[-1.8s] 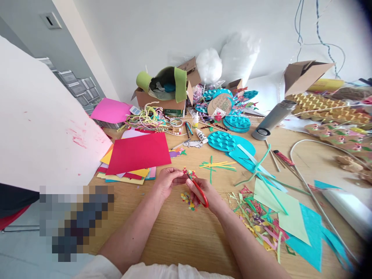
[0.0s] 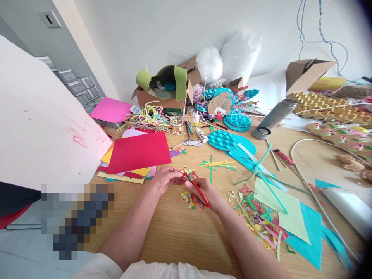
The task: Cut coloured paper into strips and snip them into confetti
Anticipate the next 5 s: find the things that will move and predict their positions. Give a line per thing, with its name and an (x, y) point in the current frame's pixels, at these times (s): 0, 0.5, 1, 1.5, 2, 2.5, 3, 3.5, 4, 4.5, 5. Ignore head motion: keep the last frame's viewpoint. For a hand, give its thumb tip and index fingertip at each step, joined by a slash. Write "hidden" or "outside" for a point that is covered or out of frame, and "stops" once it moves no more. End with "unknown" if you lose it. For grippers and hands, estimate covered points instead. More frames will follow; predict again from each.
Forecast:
small red paper piece: (183, 177) (186, 170) (188, 172) (188, 173) (188, 173) (188, 173) (187, 172) (185, 175) stops
right hand: (182, 185)/(192, 192) (185, 177)/(191, 187) (185, 177)/(189, 187) (184, 178)/(189, 188) (184, 179)/(189, 188) (184, 178)/(190, 189) (186, 176)/(191, 187) (183, 182)/(191, 192) (182, 186)/(191, 193) (182, 186)/(192, 193) (183, 183)/(191, 193)

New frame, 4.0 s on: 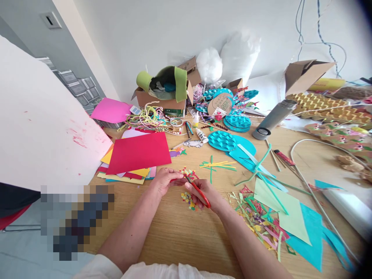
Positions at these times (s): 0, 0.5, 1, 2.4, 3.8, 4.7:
small red paper piece: (184, 179) (184, 179) (184, 179) (184, 179) (188, 172) (188, 173)
right hand: (182, 186)/(191, 194) (183, 186)/(192, 194) (184, 184)/(191, 194) (182, 186)/(191, 192) (185, 180)/(191, 189) (185, 179)/(191, 189)

